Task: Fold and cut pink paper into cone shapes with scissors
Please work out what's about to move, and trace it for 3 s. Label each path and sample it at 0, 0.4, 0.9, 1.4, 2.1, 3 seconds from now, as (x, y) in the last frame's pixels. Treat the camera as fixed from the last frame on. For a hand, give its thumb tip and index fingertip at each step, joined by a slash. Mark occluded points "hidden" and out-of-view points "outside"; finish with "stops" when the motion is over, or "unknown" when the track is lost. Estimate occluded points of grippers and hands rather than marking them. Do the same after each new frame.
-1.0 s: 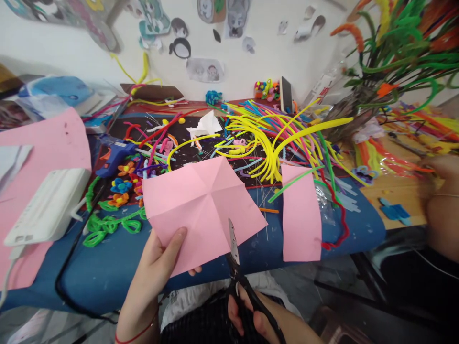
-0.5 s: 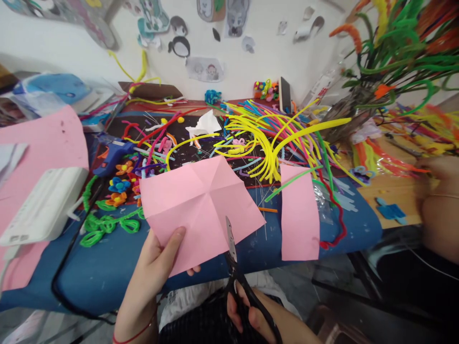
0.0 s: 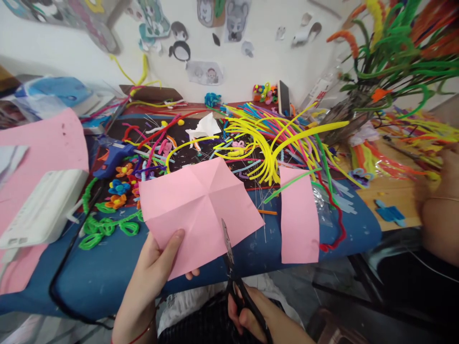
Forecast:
large creased pink paper sheet: (198, 210) (197, 212) (198, 212) (201, 216) (208, 231) (205, 244)
black-handled scissors: (234, 275) (233, 274) (233, 274) (234, 275) (237, 277) (238, 284)
left hand: (193, 232)/(184, 230) (191, 234)/(183, 234) (190, 236)/(183, 237) (194, 240)/(189, 247) (188, 243)/(188, 237) (184, 246)/(182, 254)

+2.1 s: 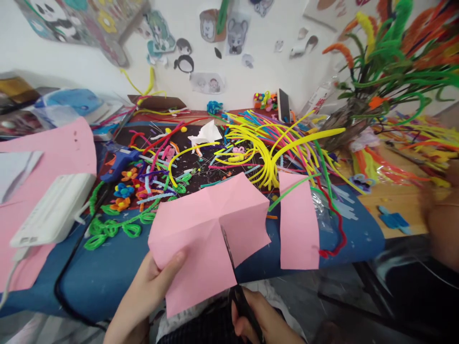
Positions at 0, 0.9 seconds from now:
large creased pink paper sheet: (207, 234) (204, 247)
left hand: (187, 245)/(188, 240) (184, 248)/(182, 257)
right hand: (230, 328)/(235, 329) outside/(235, 327)

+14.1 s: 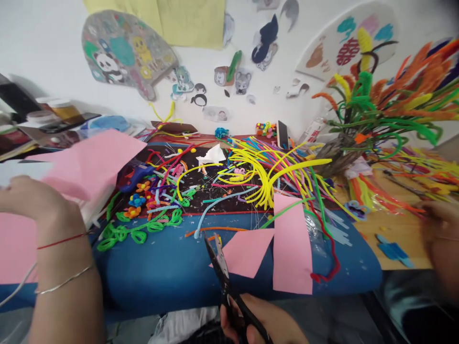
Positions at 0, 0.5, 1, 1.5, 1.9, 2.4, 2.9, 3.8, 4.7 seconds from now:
small pink paper square: (246, 251) (241, 260) (234, 240) (214, 198) (227, 210) (248, 220) (260, 231) (249, 231) (249, 229)
black-handled scissors: (227, 287) (231, 331) (311, 304) (266, 215) stops
right hand: (257, 340)/(227, 335) (218, 323)/(211, 313) outside/(312, 305) (288, 224)/(273, 209) (281, 216)/(272, 209) (258, 220)/(260, 214) (271, 226)/(273, 213) (268, 223)/(270, 222) (264, 225)/(266, 222)

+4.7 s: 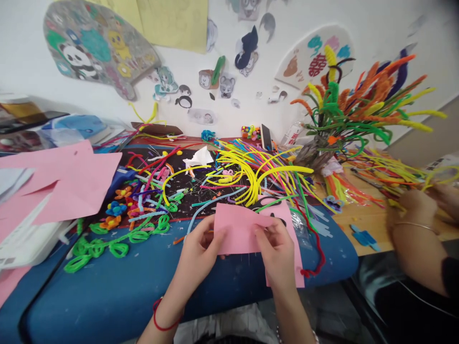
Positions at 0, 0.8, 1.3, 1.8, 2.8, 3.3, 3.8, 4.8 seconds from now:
small pink paper square: (241, 229) (235, 229) (252, 231) (244, 234) (241, 239) (244, 234) (242, 237) (242, 241)
left hand: (227, 230)/(229, 220) (229, 232)/(231, 231) (224, 237)/(235, 224) (225, 235)/(231, 225) (222, 234)/(221, 221) (225, 239)/(228, 240) (217, 246)/(227, 233) (222, 242)/(228, 230)
right hand: (255, 224)/(257, 221) (248, 243)/(245, 244) (259, 227)/(261, 216) (256, 233)/(250, 219) (256, 236)/(257, 221) (251, 233)/(251, 222) (247, 233)/(242, 238) (251, 234)/(241, 229)

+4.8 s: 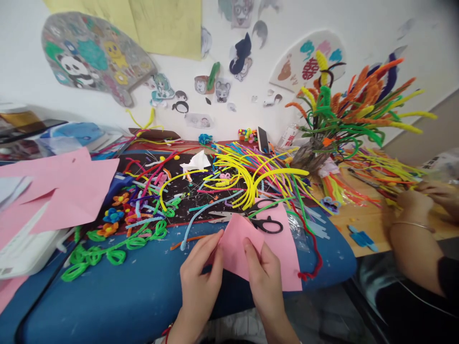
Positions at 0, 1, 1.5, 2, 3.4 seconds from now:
small pink paper square: (237, 246) (233, 239) (221, 248) stops
left hand: (218, 248)/(223, 235) (228, 266)/(240, 254) (216, 253)/(225, 247) (202, 247)/(205, 237) (207, 252)/(220, 247)
right hand: (246, 239)/(237, 233) (237, 247)/(239, 219) (225, 254)/(234, 220) (229, 251)/(224, 232) (229, 280)/(250, 232)

